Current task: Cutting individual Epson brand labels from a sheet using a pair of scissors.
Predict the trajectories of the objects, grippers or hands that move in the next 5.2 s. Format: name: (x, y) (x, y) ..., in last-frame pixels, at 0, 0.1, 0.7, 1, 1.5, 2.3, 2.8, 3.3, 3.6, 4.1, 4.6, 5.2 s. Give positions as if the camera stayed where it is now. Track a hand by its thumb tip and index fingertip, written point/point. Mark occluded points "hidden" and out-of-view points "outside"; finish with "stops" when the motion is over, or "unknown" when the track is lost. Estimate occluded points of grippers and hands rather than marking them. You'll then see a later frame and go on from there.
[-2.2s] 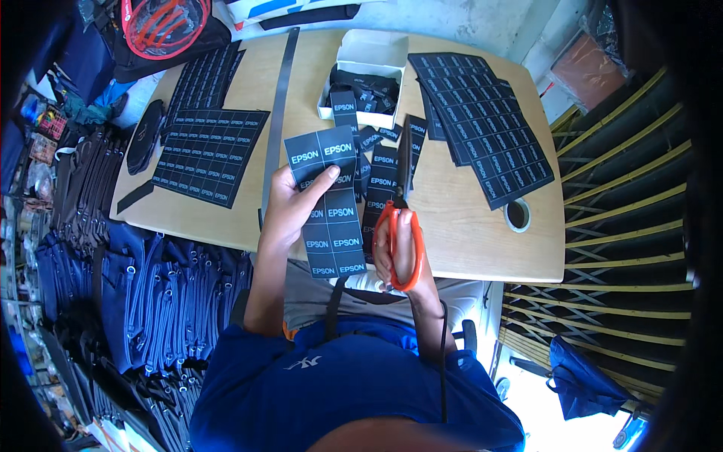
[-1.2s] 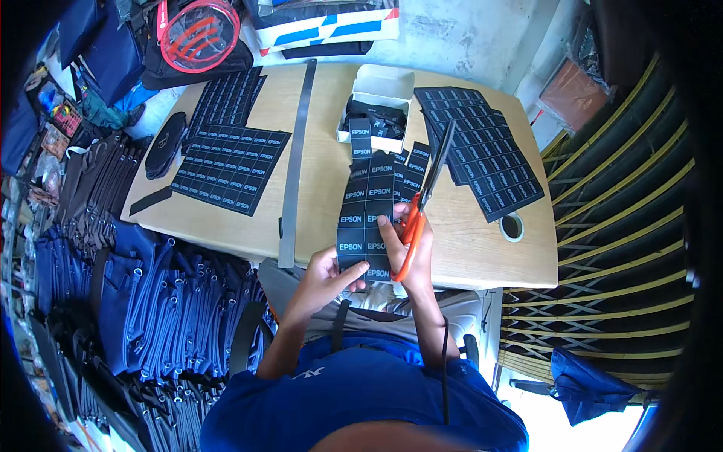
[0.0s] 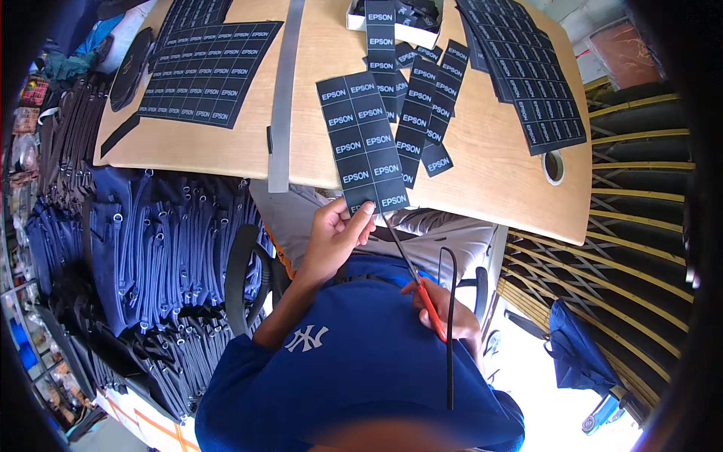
orange-handled scissors: (416, 278) (417, 275) (408, 269) (403, 258) (401, 254) (397, 254) (397, 254) (400, 251) (400, 249) (404, 247) (417, 260) (419, 258)
two-column Epson label sheet: (363, 144) (367, 146) (348, 137) (352, 140) (352, 138) (355, 138) (360, 145) (370, 153) (365, 155) (362, 153) (374, 169) (402, 177)
left hand: (371, 206)/(374, 212) (372, 208)/(376, 214) (364, 192)/(369, 198) (372, 201)/(377, 204) (369, 198)/(374, 204) (371, 199)/(374, 204) (376, 206)/(379, 211) (384, 218)/(386, 218) (384, 218)/(386, 218) (380, 214)/(381, 217) (362, 187)/(374, 186) (392, 199)/(393, 202)
right hand: (415, 317)/(408, 290) (412, 314)/(404, 284) (403, 307)/(401, 283) (407, 295)/(394, 278) (403, 279)/(391, 279) (395, 273)/(393, 289) (402, 275)/(386, 284) (404, 268)/(389, 284) (397, 262)/(395, 286) (397, 261)/(409, 284) (413, 276)/(420, 294) (429, 288)/(408, 287)

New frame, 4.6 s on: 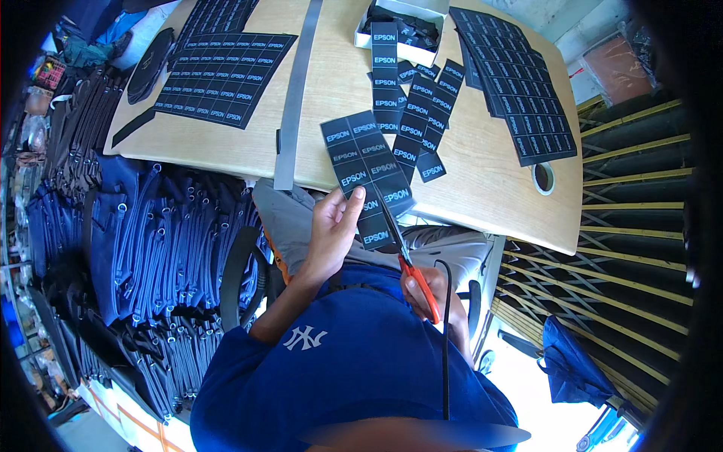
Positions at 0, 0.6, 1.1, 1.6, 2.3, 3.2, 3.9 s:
orange-handled scissors: (408, 263) (409, 260) (409, 255) (409, 257) (408, 252) stops
two-column Epson label sheet: (368, 175) (393, 182) (395, 187) (392, 184) (397, 188) (398, 189) (405, 186)
left hand: (357, 191)/(368, 192) (384, 203)/(386, 206) (387, 207)/(386, 212) (381, 190)/(386, 195) (390, 186)/(388, 190) (392, 180)/(395, 175) (401, 179)/(391, 193)
right hand: (404, 277)/(411, 297) (418, 286)/(399, 290) (420, 275)/(401, 289) (405, 265)/(404, 289) (416, 275)/(394, 277) (421, 264)/(409, 292) (414, 272)/(394, 272)

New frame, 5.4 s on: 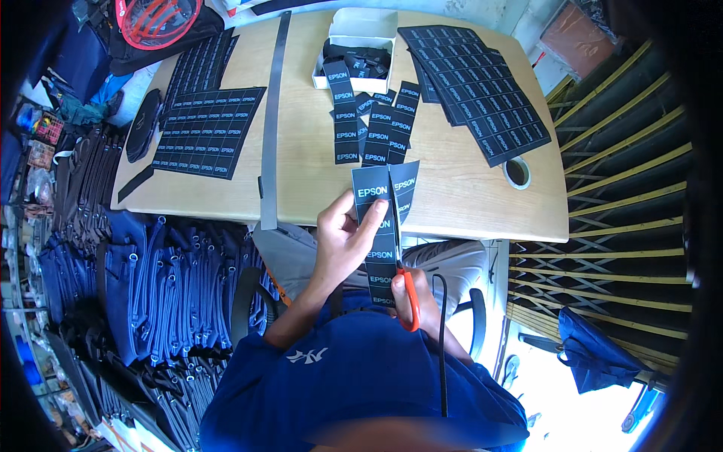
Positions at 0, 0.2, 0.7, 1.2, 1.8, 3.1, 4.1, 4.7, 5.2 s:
orange-handled scissors: (400, 266) (398, 267) (403, 251) (409, 169) (443, 159) (456, 152) stops
two-column Epson label sheet: (382, 224) (379, 226) (385, 225) (375, 168) hidden hidden hidden hidden hidden
bunch of black Epson label strips: (378, 125) (378, 125) (378, 125) (378, 125) (378, 125) (363, 144) (323, 153) (332, 144) (302, 144)
left hand: (380, 200)/(380, 203) (377, 189)/(377, 191) (389, 185)/(389, 187) (373, 105)/(375, 116) (386, 179)/(369, 135) (367, 163)/(356, 137) (316, 181)/(312, 151) (322, 164)/(314, 139) (281, 138)/(285, 128)
right hand: (393, 277)/(393, 293) (391, 281)/(393, 291) (392, 262)/(394, 273) (409, 176)/(400, 222) (445, 162)/(416, 188) (461, 153)/(428, 178) (454, 153)/(424, 178) (449, 154)/(426, 179) (448, 154)/(426, 179)

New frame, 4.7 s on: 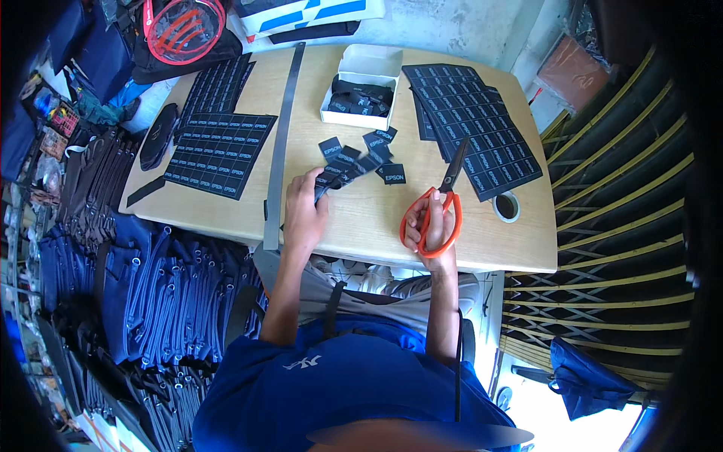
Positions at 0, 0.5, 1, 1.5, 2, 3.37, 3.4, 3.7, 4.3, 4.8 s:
bunch of black Epson label strips: (334, 175) (306, 174) (288, 143) (301, 169) (310, 209) (297, 169) (298, 167) (265, 181) stops
black Epson label strip: hidden hidden hidden hidden hidden (331, 185) (331, 185) (331, 185) (331, 185) (300, 159)
black Epson label strip: hidden hidden hidden hidden hidden (295, 155) (295, 154) (279, 149) (337, 164) (318, 169)
left hand: (324, 193)/(318, 169) (288, 167)/(293, 158) (280, 126)/(277, 116) (293, 182)/(290, 162) (344, 227)/(319, 196) (296, 163)/(284, 150) (295, 163)/(283, 149) (279, 155)/(274, 151) (331, 173)/(329, 170) (315, 173)/(313, 170)

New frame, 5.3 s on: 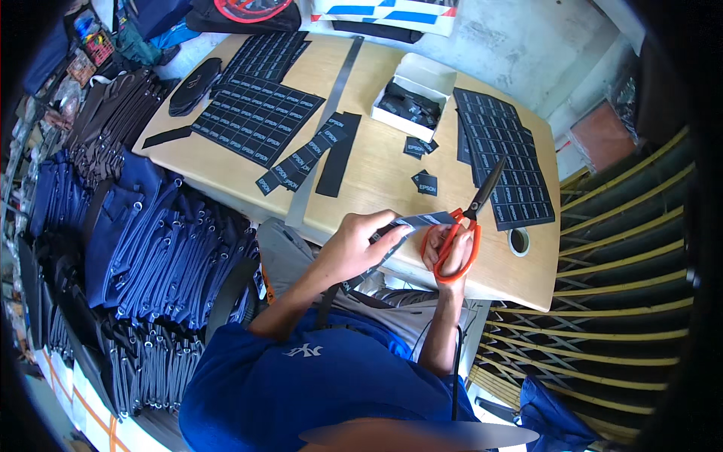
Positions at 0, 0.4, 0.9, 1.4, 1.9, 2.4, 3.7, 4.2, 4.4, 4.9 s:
orange-handled scissors: (470, 214) (465, 230) (462, 240) (419, 295) (418, 287) (418, 274) (446, 246) (443, 258) (429, 288) (416, 285)
black Epson label strip: (395, 229) (395, 245) (400, 238) (387, 201) (396, 225) (398, 211) (406, 241) (395, 226) (397, 203) (402, 221)
left hand: (404, 230)/(399, 230) (397, 247)/(387, 252) (405, 240)/(396, 243) (394, 202)/(380, 209) (407, 228)/(388, 230) (413, 215)/(396, 218) (421, 247)/(406, 245) (399, 224)/(387, 230) (402, 202)/(389, 209) (410, 219)/(398, 224)
right hand: (466, 227)/(439, 229) (439, 241)/(428, 238) (420, 245)/(423, 246) (405, 325)/(406, 303) (414, 321)/(401, 304) (414, 286)/(401, 304) (415, 253)/(418, 254) (423, 285)/(419, 277) (428, 323)/(405, 303) (422, 313)/(393, 305)

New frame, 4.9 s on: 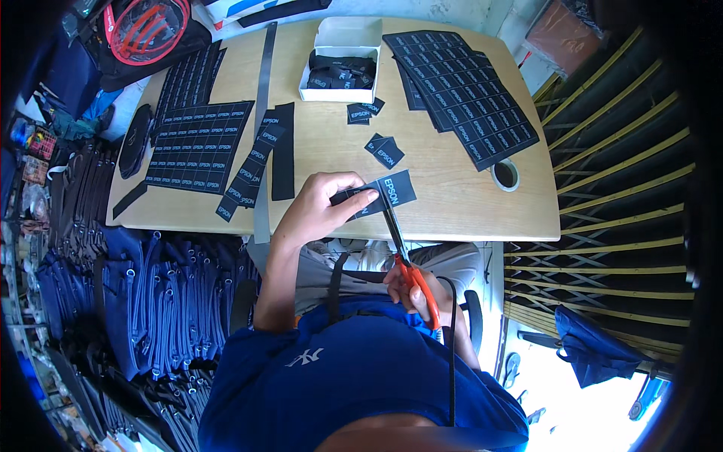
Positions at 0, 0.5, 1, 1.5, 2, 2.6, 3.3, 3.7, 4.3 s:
orange-handled scissors: (404, 260) (404, 257) (402, 259) (402, 252) (407, 230) (452, 227) (413, 276) (399, 270) (397, 270)
black Epson label strip: (366, 199) (366, 200) (364, 199) (362, 190) (350, 185) (377, 251) (350, 192) (356, 214) (360, 210)
left hand: (374, 194)/(364, 203) (376, 199)/(365, 206) (374, 196)/(364, 204) (375, 188)/(364, 196) (365, 179)/(358, 189) (385, 250)/(376, 248) (348, 188)/(337, 198) (364, 203)/(351, 216) (360, 197)/(348, 216)
right hand: (416, 292)/(390, 285) (419, 287)/(388, 284) (403, 270)/(390, 290) (400, 264)/(399, 289) (403, 248)/(396, 270) (408, 249)/(412, 249) (407, 311)/(401, 294) (400, 306)/(389, 292) (402, 300)/(388, 294)

